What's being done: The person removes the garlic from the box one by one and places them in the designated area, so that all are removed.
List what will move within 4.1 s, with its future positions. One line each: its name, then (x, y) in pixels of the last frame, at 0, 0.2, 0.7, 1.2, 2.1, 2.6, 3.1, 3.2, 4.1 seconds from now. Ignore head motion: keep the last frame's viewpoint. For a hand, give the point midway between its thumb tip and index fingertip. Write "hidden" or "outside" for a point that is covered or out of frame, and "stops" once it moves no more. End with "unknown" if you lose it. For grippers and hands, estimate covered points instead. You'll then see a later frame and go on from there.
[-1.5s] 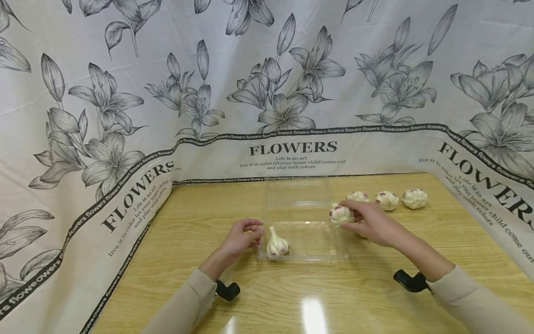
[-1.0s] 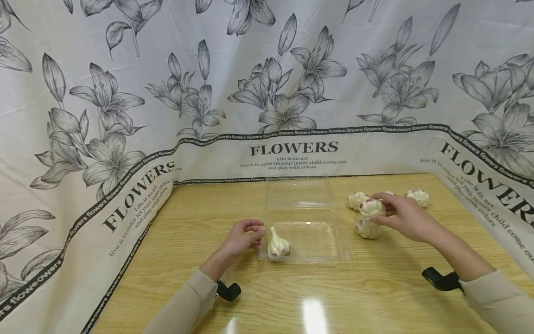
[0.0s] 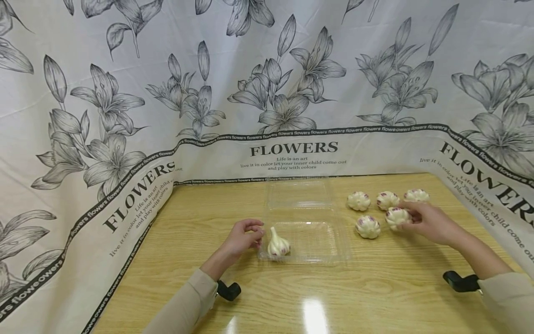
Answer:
right hand: (402, 215) (402, 217) (401, 219) (401, 219) (391, 211) (366, 216) (342, 226) (338, 228) (312, 236)

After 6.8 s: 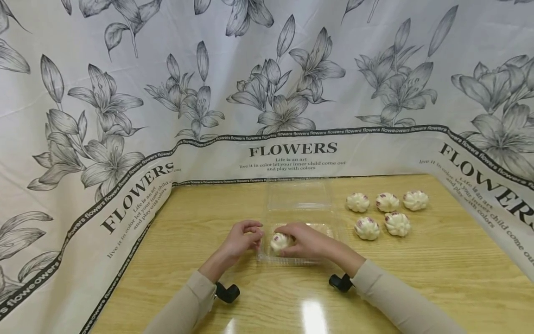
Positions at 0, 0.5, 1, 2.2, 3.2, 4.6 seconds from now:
white garlic bulb: (281, 242) (288, 237) (300, 233) (338, 222) (398, 207) (429, 221)
right hand: (284, 242) (292, 237) (305, 232) (342, 222) (401, 206) (432, 219)

